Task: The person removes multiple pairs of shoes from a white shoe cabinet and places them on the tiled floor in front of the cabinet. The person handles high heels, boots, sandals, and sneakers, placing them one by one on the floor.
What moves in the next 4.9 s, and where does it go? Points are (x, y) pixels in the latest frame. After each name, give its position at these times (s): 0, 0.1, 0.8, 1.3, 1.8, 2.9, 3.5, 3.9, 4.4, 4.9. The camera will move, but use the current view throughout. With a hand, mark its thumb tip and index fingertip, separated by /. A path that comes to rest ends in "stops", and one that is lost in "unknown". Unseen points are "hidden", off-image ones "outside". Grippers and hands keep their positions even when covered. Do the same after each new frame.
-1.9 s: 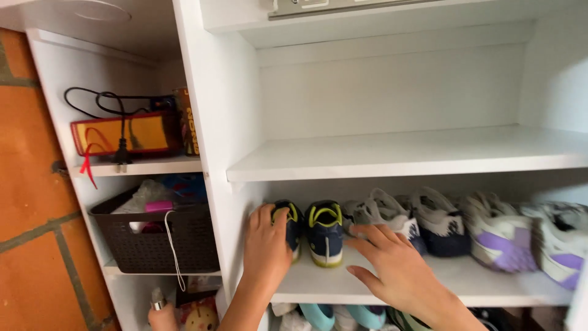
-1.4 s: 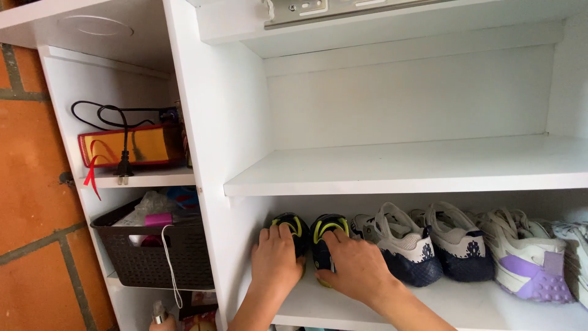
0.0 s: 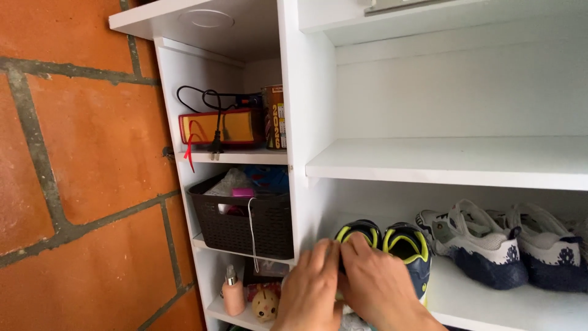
navy and lime velcro sneaker: (357, 241) (354, 244) (356, 254) (352, 320) outside outside outside outside outside outside
navy and lime velcro sneaker: (407, 257) (407, 257) (401, 258) outside outside outside outside outside outside outside
left hand: (332, 300)/(337, 240) (335, 303)/(342, 240) (341, 306)/(351, 270) outside outside outside outside outside outside outside
right hand: (343, 268)/(351, 262) (352, 267)/(363, 254) (386, 321)/(403, 270) outside outside outside outside outside outside outside

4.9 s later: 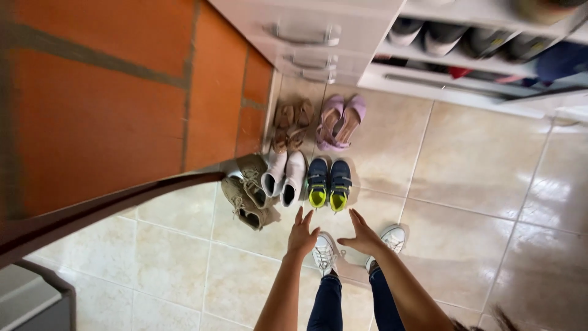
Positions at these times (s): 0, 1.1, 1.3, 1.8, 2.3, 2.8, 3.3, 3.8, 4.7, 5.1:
right hand: (337, 241)/(350, 210) outside unknown

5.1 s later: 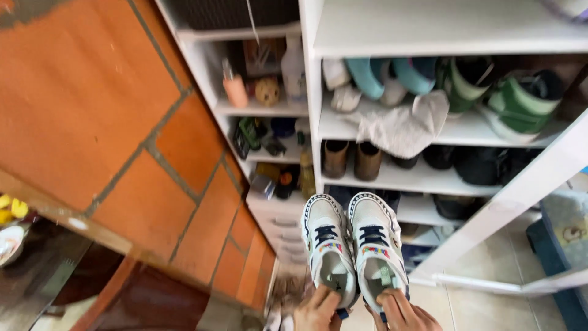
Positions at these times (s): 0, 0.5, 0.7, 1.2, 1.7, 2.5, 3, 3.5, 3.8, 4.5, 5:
white and navy sneaker: (329, 250) (317, 320) (311, 327) outside outside outside outside outside outside hidden hidden
white and navy sneaker: (377, 250) (367, 304) (355, 312) outside outside outside outside outside outside hidden hidden
left hand: (341, 309)/(338, 304) outside outside outside outside outside outside outside outside outside/(312, 330) (348, 285)/(353, 270)
right hand: (380, 300)/(383, 304) outside outside outside outside outside outside outside outside outside/(382, 330) (476, 292)/(452, 278)

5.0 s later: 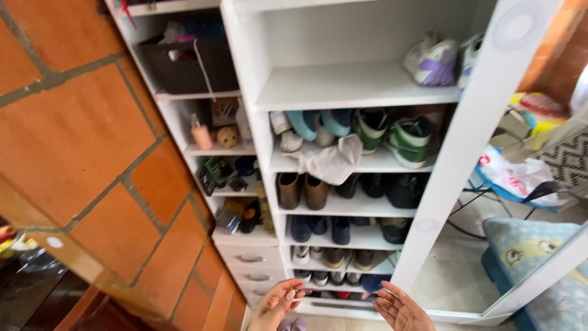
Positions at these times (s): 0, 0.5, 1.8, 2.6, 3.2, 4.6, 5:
white and purple sneaker: (432, 61) (432, 61) (430, 53) (418, 62) (388, 56) (375, 179) (325, 265)
white and purple sneaker: (469, 60) (469, 60) (482, 54) (470, 59) (444, 62) (423, 194) (369, 273)
left hand: (292, 293)/(299, 282) (333, 229)/(340, 219) (451, 79)/(452, 50) (416, 85)/(419, 64) (372, 99)/(379, 91) (388, 228)/(384, 238) (331, 315)/(323, 304)
right hand: (400, 293)/(384, 285) (426, 242)/(423, 240) (474, 73)/(492, 55) (493, 70)/(486, 61) (435, 89)/(449, 86) (436, 231)/(431, 232) (384, 302)/(382, 291)

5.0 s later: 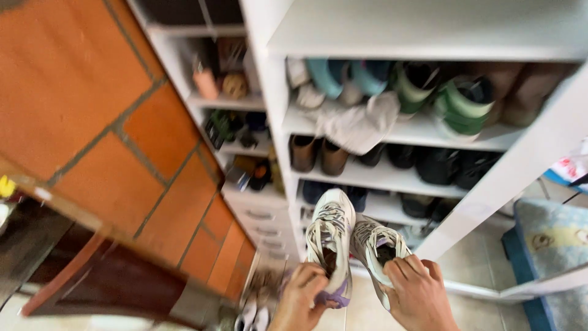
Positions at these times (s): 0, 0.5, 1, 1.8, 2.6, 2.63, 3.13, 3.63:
white and purple sneaker: (331, 245) (240, 309) outside outside outside outside outside outside
white and purple sneaker: (379, 255) outside outside outside outside outside outside outside
left hand: (331, 298)/(323, 286) outside/(236, 321) outside outside outside outside outside outside
right hand: (391, 288)/(391, 277) outside outside outside outside outside outside outside

